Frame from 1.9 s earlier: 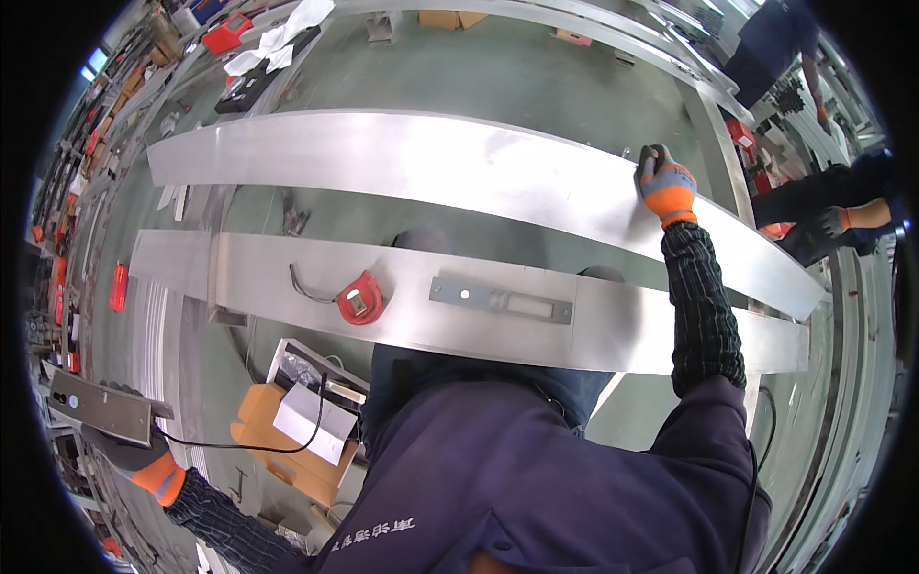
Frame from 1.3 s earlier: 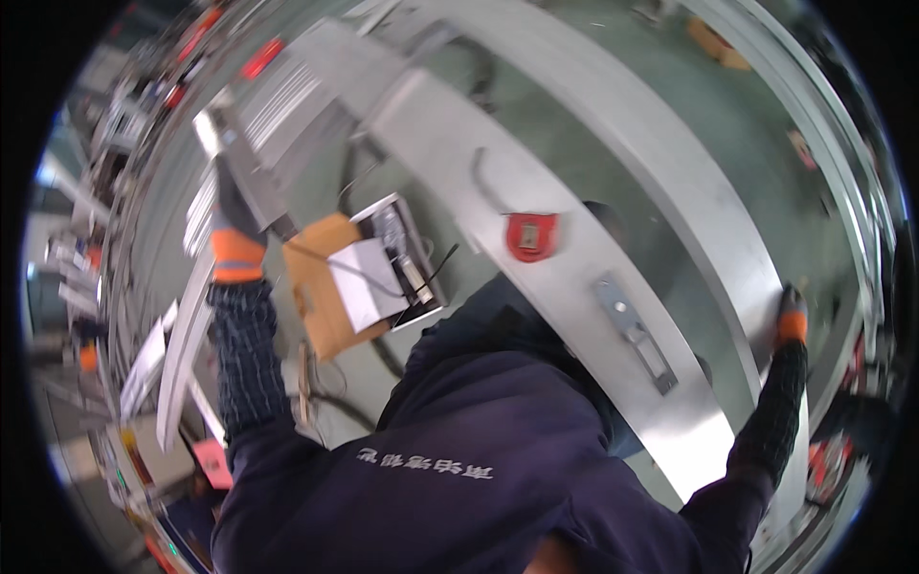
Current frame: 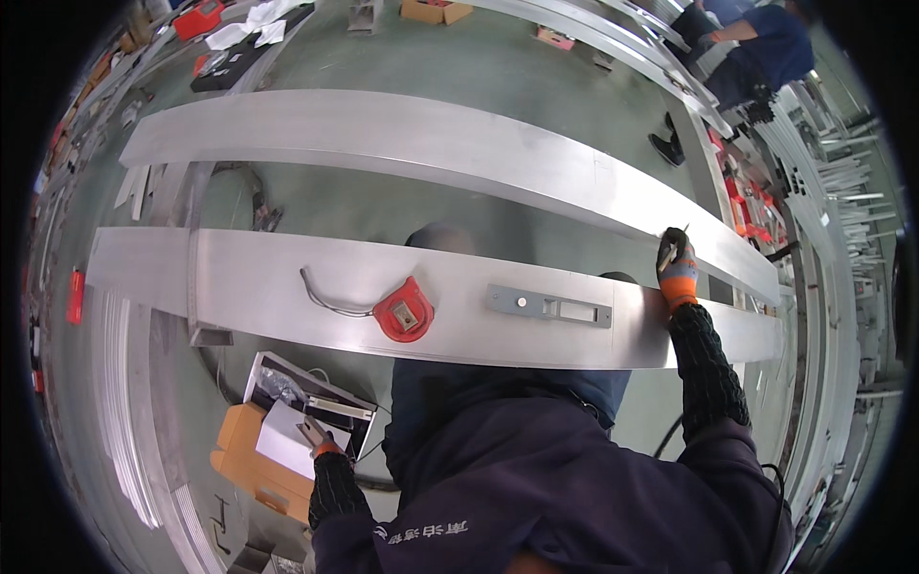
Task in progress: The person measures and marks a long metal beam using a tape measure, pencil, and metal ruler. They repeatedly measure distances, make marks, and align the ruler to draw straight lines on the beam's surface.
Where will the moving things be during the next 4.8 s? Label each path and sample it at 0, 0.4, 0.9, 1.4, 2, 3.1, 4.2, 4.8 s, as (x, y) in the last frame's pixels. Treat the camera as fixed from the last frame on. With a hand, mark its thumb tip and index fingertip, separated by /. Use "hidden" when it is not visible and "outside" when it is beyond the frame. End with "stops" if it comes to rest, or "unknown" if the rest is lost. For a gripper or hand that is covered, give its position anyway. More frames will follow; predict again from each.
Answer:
long aluminum beam: (438, 143) (461, 147) (481, 156) (462, 176) (464, 193) (463, 187) (469, 186) (445, 184)
wooden pencil: (672, 248) (675, 260) (669, 253) (673, 197) (667, 190) (709, 248) stops
left hand: (323, 423)/(304, 416) (329, 409)/(307, 405) (283, 418)/(273, 426) (279, 169)/(269, 117) (405, 130)/(397, 112) (398, 182)/(376, 117) (404, 180)/(381, 110) (404, 315)/(376, 229)
right hand: (666, 239)/(668, 229) (666, 245)/(669, 235) (662, 244)/(665, 233) (667, 187)/(669, 181) (660, 180)/(665, 185) (701, 238)/(704, 225) (703, 236)/(707, 225) (709, 230)/(711, 217)

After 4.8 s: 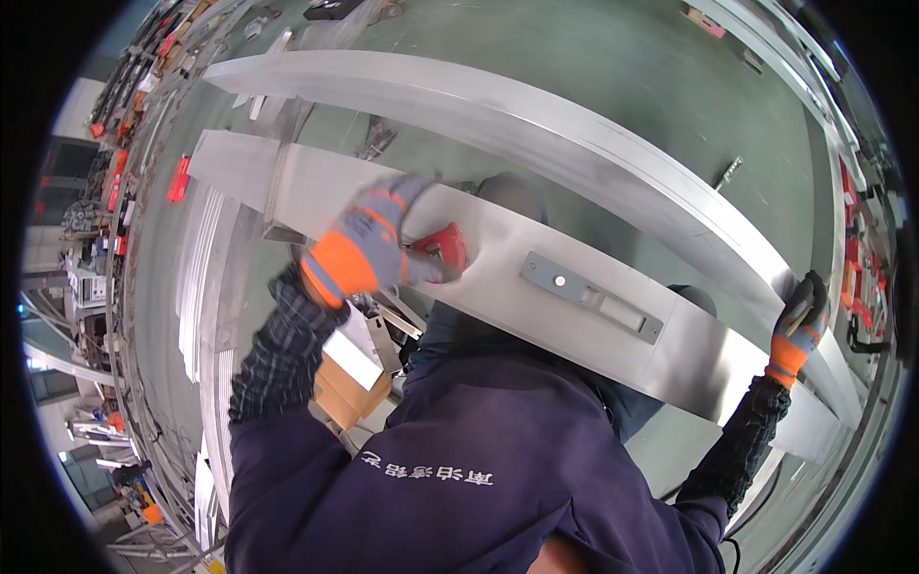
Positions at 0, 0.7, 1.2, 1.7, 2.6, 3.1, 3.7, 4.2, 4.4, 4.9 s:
long aluminum beam: (553, 141) (614, 176) (614, 176) (671, 214) (759, 274) (745, 260) (727, 282) (737, 289) (733, 287) (695, 272)
red tape measure: (439, 254) (547, 317) (505, 234) (458, 129) (701, 182) (598, 78) (654, 120) (666, 160) (658, 162) (631, 165)
wooden pencil: (804, 309) (629, 335) (782, 380) (845, 426) (827, 323) (813, 306) (786, 355) (787, 359) (786, 357) (769, 361)
left hand: (443, 258)/(437, 171) (518, 374)/(575, 275) (449, 240)/(474, 206) (461, 125)/(457, 136) (711, 189)/(690, 179) (615, 87)/(599, 87) (661, 133)/(643, 136) (673, 176)/(657, 181) (667, 181)/(650, 185) (645, 179)/(626, 180)
right hand: (806, 287)/(813, 274) (577, 352)/(598, 306) (774, 348)/(790, 325) (854, 403)/(863, 410) (832, 308)/(834, 302) (811, 291)/(820, 282) (782, 340)/(790, 339) (781, 342)/(790, 340) (782, 340)/(788, 337) (765, 333)/(777, 327)

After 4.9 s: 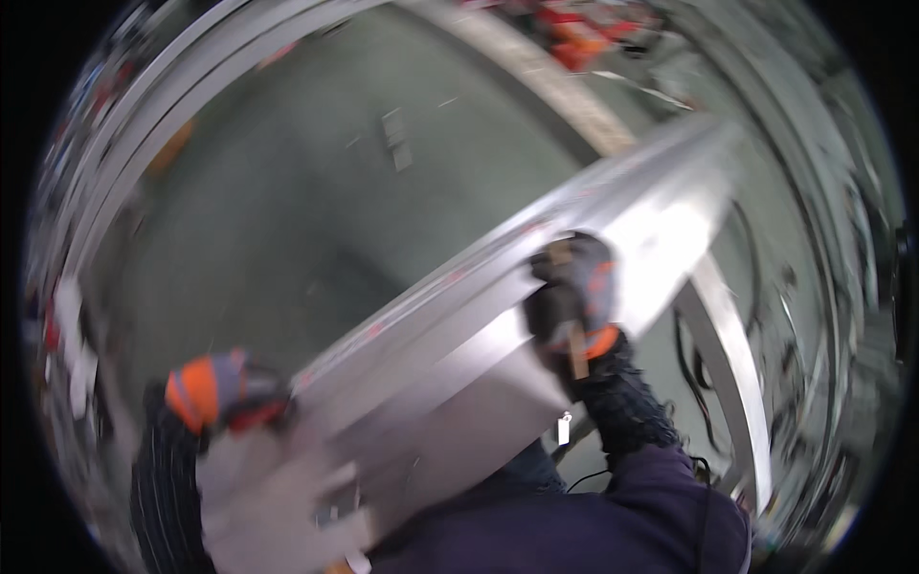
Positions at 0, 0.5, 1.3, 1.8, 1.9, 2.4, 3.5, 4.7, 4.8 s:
long aluminum beam: (409, 352) (328, 414) (341, 401) (344, 392) (338, 393) (286, 352) (278, 318) (401, 243) (401, 243)
red tape measure: (258, 413) (199, 482) (225, 460) (221, 457) (204, 441) (120, 336) (151, 354) (156, 480) (154, 455)
wooden pencil: (570, 309) (612, 274) (625, 238) (624, 233) (625, 230) (555, 182) (468, 146) hidden hidden
left hand: (282, 388)/(280, 399) (216, 460)/(219, 466) (232, 463)/(224, 458) (223, 456)/(216, 446) (207, 438)/(202, 426) (124, 334)/(118, 317) (159, 334)/(164, 338) (159, 457)/(167, 462) (158, 432)/(164, 434)
right hand: (535, 294)/(540, 271) (617, 271)/(592, 238) (631, 258)/(602, 223) (628, 246)/(601, 217) (625, 228)/(602, 200) (528, 167)/(519, 150) (435, 143)/(432, 131) (505, 76)/(502, 76) (555, 68)/(555, 72)

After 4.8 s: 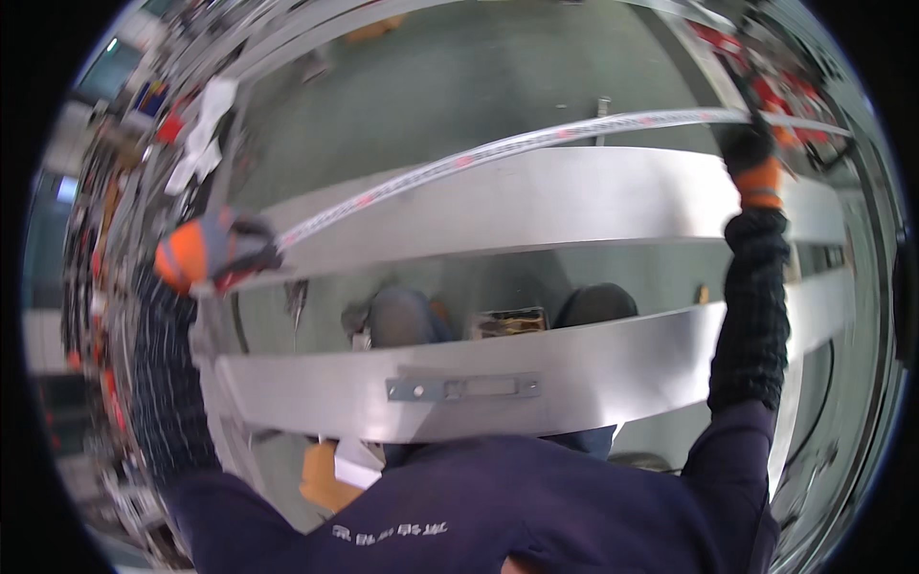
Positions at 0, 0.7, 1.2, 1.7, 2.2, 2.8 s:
red tape measure: (247, 268) (330, 226) (300, 238) (305, 231) (312, 213) (316, 211)
wooden pencil: hidden (759, 200) (748, 218) (764, 235) (740, 238) (578, 201)
left hand: (268, 249)/(269, 256) (365, 213)/(356, 221) (324, 221)/(320, 231) (329, 224)/(326, 228) (326, 205)/(322, 206) (323, 205)/(316, 203)
right hand: (744, 126)/(743, 129) (751, 179)/(738, 177) (742, 194)/(731, 186) (760, 205)/(748, 191) (732, 216)/(718, 194) (549, 176)/(538, 166)

